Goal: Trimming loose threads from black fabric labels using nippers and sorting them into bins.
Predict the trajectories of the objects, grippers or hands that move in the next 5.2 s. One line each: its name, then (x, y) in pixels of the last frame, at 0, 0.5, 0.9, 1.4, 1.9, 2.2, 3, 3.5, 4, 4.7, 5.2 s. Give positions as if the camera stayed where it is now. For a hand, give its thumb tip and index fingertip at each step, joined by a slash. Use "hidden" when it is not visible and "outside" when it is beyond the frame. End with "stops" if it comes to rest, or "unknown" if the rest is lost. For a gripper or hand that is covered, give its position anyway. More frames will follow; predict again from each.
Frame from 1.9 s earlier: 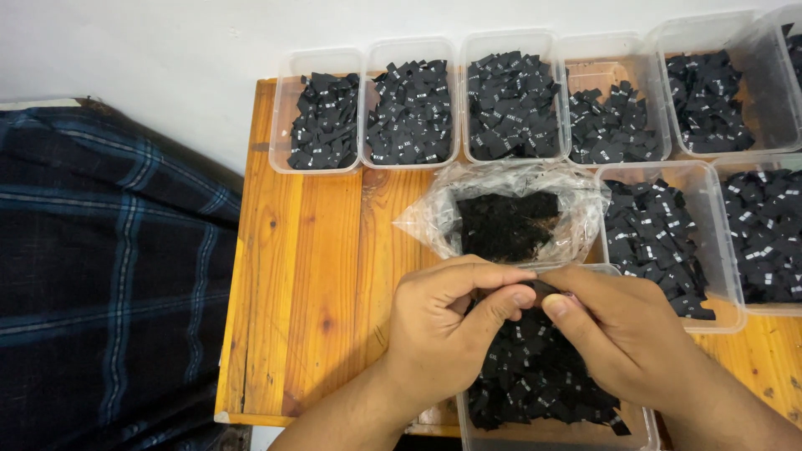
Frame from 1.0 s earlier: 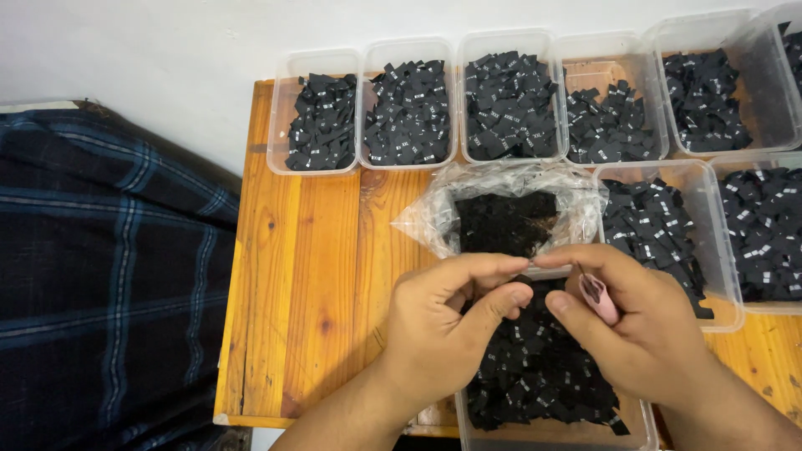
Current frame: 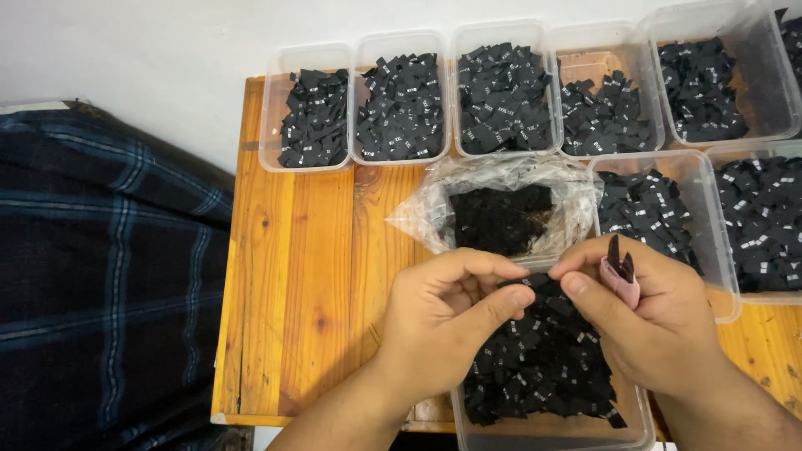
pink thread nippers: (619, 277) (611, 286) (609, 283) (557, 277) (543, 283) stops
black fabric label: (539, 281) (541, 285) (538, 282) (508, 264) (509, 269) (514, 272) stops
left hand: (528, 297)/(525, 275) (532, 294)/(532, 287) (523, 288)/(525, 281) (502, 273)/(509, 261) (506, 276)/(510, 273) (510, 279)/(516, 276) stops
right hand: (571, 278)/(558, 275) (557, 288)/(557, 286) (564, 284)/(554, 278) (558, 290)/(527, 274) (547, 300)/(521, 276) (547, 300)/(523, 283) (545, 300)/(525, 295) (544, 298)/(531, 303) (547, 299)/(525, 291) (545, 300)/(529, 300) (543, 299)/(534, 305)

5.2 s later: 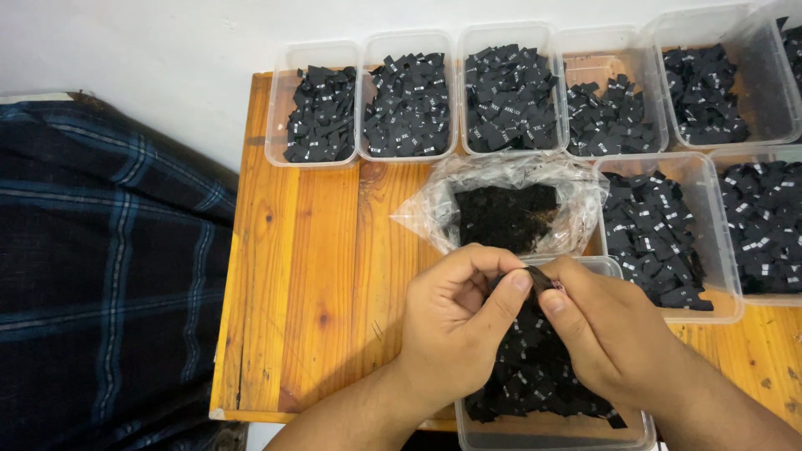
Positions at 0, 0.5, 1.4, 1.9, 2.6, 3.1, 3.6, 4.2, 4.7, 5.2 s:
pink thread nippers: (548, 283) (547, 284) (547, 283) (549, 285) (546, 283) (557, 278) (545, 284) (547, 281) (545, 284) (573, 272)
right hand: (549, 296)/(539, 303) (550, 298)/(534, 297) (552, 299)/(543, 303) (551, 300)/(540, 305) (547, 299)/(541, 305) (559, 293)/(535, 289) (549, 298)/(540, 305) (550, 295)/(550, 311) (549, 298)/(540, 303) (575, 284)/(550, 281)

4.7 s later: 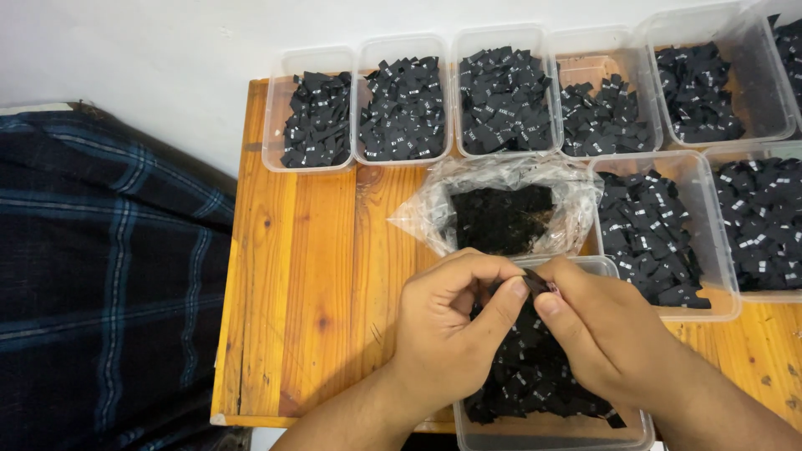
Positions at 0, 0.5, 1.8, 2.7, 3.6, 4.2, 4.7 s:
pink thread nippers: (540, 284) (567, 273) (600, 275) (610, 253) (650, 237) (673, 105) (639, 130)
black fabric label: (521, 277) (521, 264) (505, 262) (528, 230) (578, 234) hidden hidden
left hand: (522, 283)/(525, 282) (514, 278)/(522, 261) (501, 272)/(506, 257) (519, 249)/(521, 226) (485, 256)/(487, 232) (473, 237)/(477, 218) (479, 240)/(493, 232)
right hand: (544, 299)/(535, 304) (569, 285)/(545, 282) (562, 278)/(557, 244) (577, 253)/(568, 230) (597, 236)/(597, 233) (650, 118)/(664, 140) (614, 137)/(601, 123)

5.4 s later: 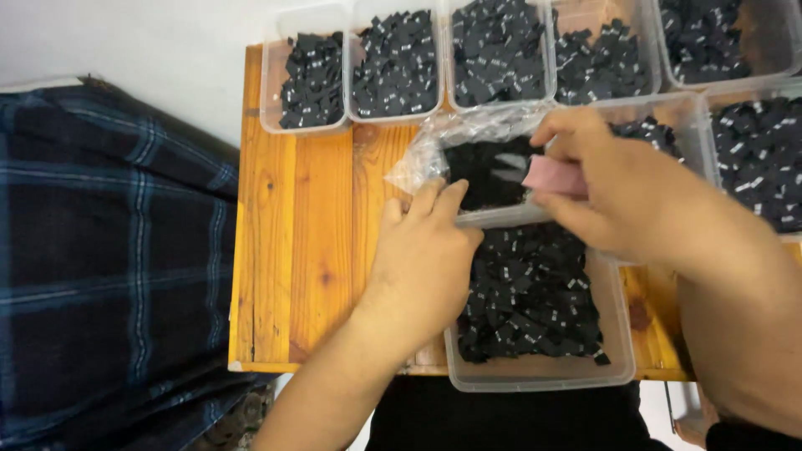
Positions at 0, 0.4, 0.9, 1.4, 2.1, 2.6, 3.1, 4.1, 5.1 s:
pink thread nippers: (546, 174) (541, 177) (551, 168) (599, 178) (592, 179) (588, 182) (559, 172) (540, 216) (529, 218)
black fabric label: hidden hidden (497, 236) (520, 194) (529, 207) (528, 209) (510, 193) (499, 200) (502, 203)
left hand: (455, 256)/(469, 248) (463, 255)/(475, 256) (498, 242)/(486, 242) (513, 205)/(513, 189) (518, 206)/(521, 206) (525, 215)/(521, 198) (505, 202)/(504, 197) (493, 202)/(494, 204) (496, 204)/(498, 208)
right hand: (546, 198)/(548, 139) (542, 196)/(523, 164) (550, 189)/(516, 137) (543, 203)/(535, 192) (540, 207)/(539, 211) (540, 208)/(537, 214) (555, 181)/(518, 187) (527, 237)/(516, 212) (530, 230)/(519, 222)

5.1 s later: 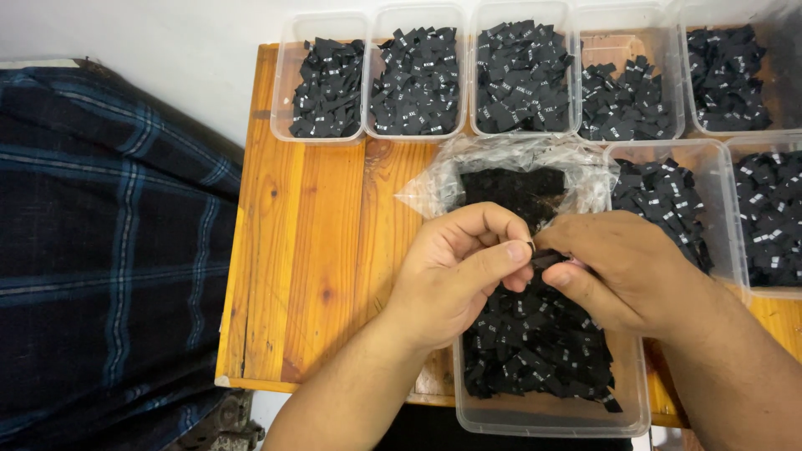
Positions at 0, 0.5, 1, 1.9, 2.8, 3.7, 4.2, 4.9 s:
pink thread nippers: (551, 258) (552, 244) (547, 234) (541, 232) (533, 227) (538, 226) (537, 229) (539, 233)
black fabric label: (531, 247) (520, 232) (523, 227) (525, 226) (520, 220) (519, 220) (521, 222) (524, 227)
left hand: (526, 248)/(526, 251) (515, 236)/(513, 234) (511, 231)/(513, 222) (518, 233)/(519, 227) (513, 227)/(512, 223) (515, 230)/(519, 223) (517, 231)/(522, 226) (520, 235)/(525, 232)
right hand: (554, 273)/(537, 260) (556, 257)/(543, 244) (555, 251)/(539, 246) (547, 247)/(534, 242) (540, 236)/(542, 250) (544, 242)/(537, 241) stops

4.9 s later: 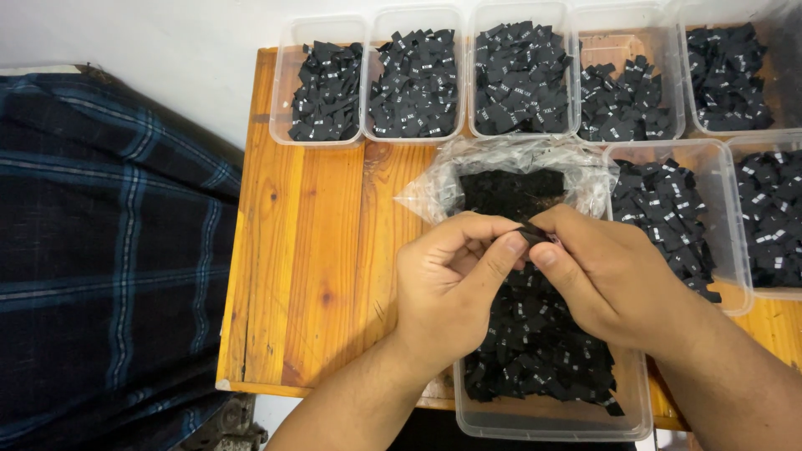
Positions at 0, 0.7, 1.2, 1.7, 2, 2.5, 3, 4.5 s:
pink thread nippers: (538, 236) (536, 236) (532, 234) (533, 234) (533, 235) (536, 237) (534, 236) (552, 219)
black fabric label: (521, 231) (520, 230) (518, 228) (518, 228) (518, 229) (520, 232) (520, 234) (483, 198)
left hand: (518, 239)/(523, 236) (517, 239)/(522, 237) (515, 237)/(520, 237) (515, 239)/(520, 237) (516, 240)/(518, 237) (518, 241)/(521, 238) (518, 243)/(521, 239) (478, 206)/(486, 189)
right hand: (542, 251)/(531, 245) (541, 253)/(535, 251) (539, 252)/(535, 250) (537, 251)/(533, 250) (538, 252)/(537, 252) (539, 253)/(531, 247) (538, 251)/(535, 251) (537, 238)/(529, 200)

